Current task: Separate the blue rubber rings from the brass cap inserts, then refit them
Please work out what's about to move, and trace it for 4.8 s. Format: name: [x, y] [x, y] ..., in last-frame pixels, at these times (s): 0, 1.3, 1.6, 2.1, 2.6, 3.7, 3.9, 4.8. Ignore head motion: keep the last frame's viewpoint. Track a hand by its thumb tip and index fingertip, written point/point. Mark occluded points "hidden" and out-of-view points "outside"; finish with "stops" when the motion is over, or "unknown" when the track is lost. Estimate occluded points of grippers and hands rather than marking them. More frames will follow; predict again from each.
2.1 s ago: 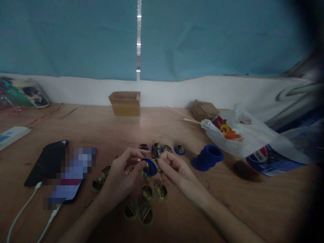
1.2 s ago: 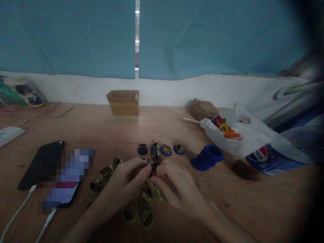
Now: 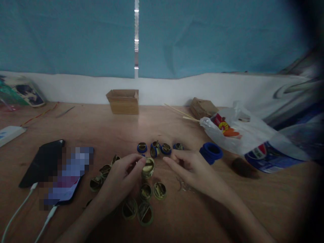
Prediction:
blue rubber ring: hidden hidden hidden [163, 178] [218, 144] [216, 147] stops
brass cap insert: [148, 165] [149, 166] [151, 173] [153, 178] [150, 170] [153, 174] [154, 173] [158, 168]
left hand: [145, 158]/[147, 169] [145, 159]/[150, 164] [146, 163]/[155, 174] [149, 167]/[159, 175] [147, 160]/[156, 168] [154, 171]/[154, 171] [160, 188]/[157, 166] [141, 162]/[144, 163]

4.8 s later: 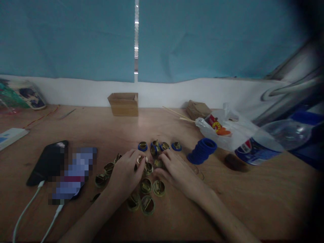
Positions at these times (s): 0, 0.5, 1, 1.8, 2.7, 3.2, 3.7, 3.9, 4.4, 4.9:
blue rubber ring: [155, 151] [155, 149] [146, 148] [149, 147] [149, 150] [149, 149] [147, 150] [147, 149] [147, 150] [149, 152]
brass cap insert: [154, 151] [155, 148] [147, 148] [151, 154] [149, 153] [149, 151] [148, 153] [147, 151] [148, 153] [149, 154]
left hand: [143, 158]/[145, 160] [142, 158]/[145, 160] [145, 151]/[151, 152] [145, 151]/[150, 147] [145, 153]/[151, 148] [146, 154]/[151, 147] [146, 154]/[151, 148] [146, 152]/[151, 147] [146, 153]/[152, 148] [147, 156]/[153, 149]
right hand: [158, 169]/[160, 165] [155, 151]/[161, 155] [151, 153]/[151, 152] [157, 156]/[154, 149] [154, 160]/[151, 150] [155, 160]/[153, 151] [155, 161]/[151, 153] [155, 160]/[151, 151] [154, 161]/[151, 155] [155, 159]/[151, 155]

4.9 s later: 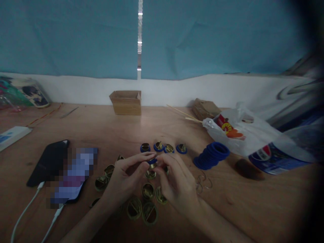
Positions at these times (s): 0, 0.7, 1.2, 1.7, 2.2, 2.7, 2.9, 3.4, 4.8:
blue rubber ring: [152, 161] [152, 162] [153, 160] [151, 160] [152, 161] [151, 159] [150, 158] [147, 159] [154, 174]
brass cap insert: [152, 165] [152, 157] [153, 156] [151, 156] [151, 156] [151, 155] [151, 157] [149, 161] [151, 161]
left hand: [150, 161]/[156, 154] [150, 165]/[156, 149] [145, 161]/[148, 157] [143, 162]/[144, 160] [147, 166]/[146, 164] [147, 164]/[146, 164] [147, 163]/[145, 163] [145, 162]/[144, 160] [151, 169]/[157, 150]
right hand: [159, 165]/[154, 162] [163, 164]/[156, 161] [158, 163]/[156, 158] [154, 165]/[157, 158] [153, 163]/[158, 160] [153, 162]/[157, 158] [158, 156]/[155, 157] [155, 162]/[153, 159] [155, 160]/[157, 151]

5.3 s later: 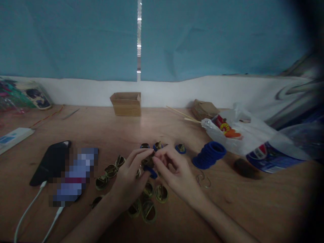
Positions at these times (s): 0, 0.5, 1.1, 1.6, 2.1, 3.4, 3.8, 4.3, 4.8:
blue rubber ring: [151, 171] [154, 176] [147, 168] [147, 172] [162, 162] [219, 147] stops
brass cap insert: [148, 162] [151, 164] [147, 157] [147, 159] [147, 158] [149, 161] [153, 166] [170, 159] [165, 162]
left hand: [144, 166]/[153, 152] [150, 169]/[154, 155] [150, 163]/[147, 148] [151, 167]/[150, 151] [154, 172]/[154, 153] [153, 168]/[150, 150] [151, 170]/[154, 159] [143, 160]/[146, 160] [138, 156]/[139, 159]
right hand: [155, 158]/[157, 162] [157, 157]/[162, 171] [178, 168]/[184, 177] [168, 171]/[171, 176] [168, 162]/[168, 170] [233, 141]/[234, 153] [156, 172]/[157, 173] [176, 153]/[176, 161] [172, 158]/[172, 164]

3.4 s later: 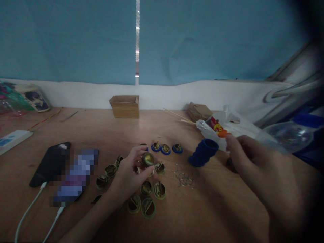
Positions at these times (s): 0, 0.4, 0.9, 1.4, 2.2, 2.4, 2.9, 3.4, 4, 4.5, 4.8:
brass cap insert: [147, 159] [151, 164] [168, 157] [163, 161] [159, 160] [159, 160] hidden hidden hidden hidden hidden
blue rubber ring: [144, 146] [144, 146] [144, 146] [144, 146] [143, 144] [143, 143] [159, 156] [157, 155] [160, 156] [161, 160] [161, 160]
brass cap insert: [144, 145] [144, 145] [144, 145] [144, 145] [143, 144] [143, 144] [159, 160] [158, 159] [161, 161] stops
left hand: [151, 166]/[148, 149] [149, 167]/[153, 156] [142, 159]/[144, 158] [137, 156]/[137, 158] unknown
right hand: [222, 138]/[224, 150] [154, 169]/[155, 170] [173, 152]/[173, 159] [169, 157]/[169, 163] [165, 154]/[164, 160] [164, 155]/[164, 162] [157, 166]/[162, 157] [160, 166]/[161, 155] [166, 165]/[166, 155] [166, 164]/[165, 161] [166, 163]/[164, 161]

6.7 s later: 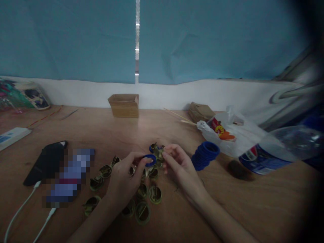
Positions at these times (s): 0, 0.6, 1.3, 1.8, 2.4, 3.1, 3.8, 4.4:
blue rubber ring: [148, 161] hidden hidden [148, 152] [147, 158] [160, 172] [214, 144] [208, 152]
brass cap insert: [158, 155] [153, 161] [152, 160] [157, 167] [169, 177] [166, 180] [164, 184] [164, 184]
left hand: [146, 159]/[148, 158] [147, 157]/[149, 168] [145, 158]/[151, 159] [149, 168]/[155, 159] [143, 163]/[150, 158] [155, 176]/[159, 166] [153, 175]/[160, 175] [147, 165]/[150, 172]
right hand: [163, 152]/[165, 150] [157, 171]/[151, 169] [161, 166]/[159, 161] [156, 162]/[154, 163] [164, 179]/[163, 175] [162, 182]/[158, 163] [208, 147]/[209, 140] [190, 145]/[189, 142]

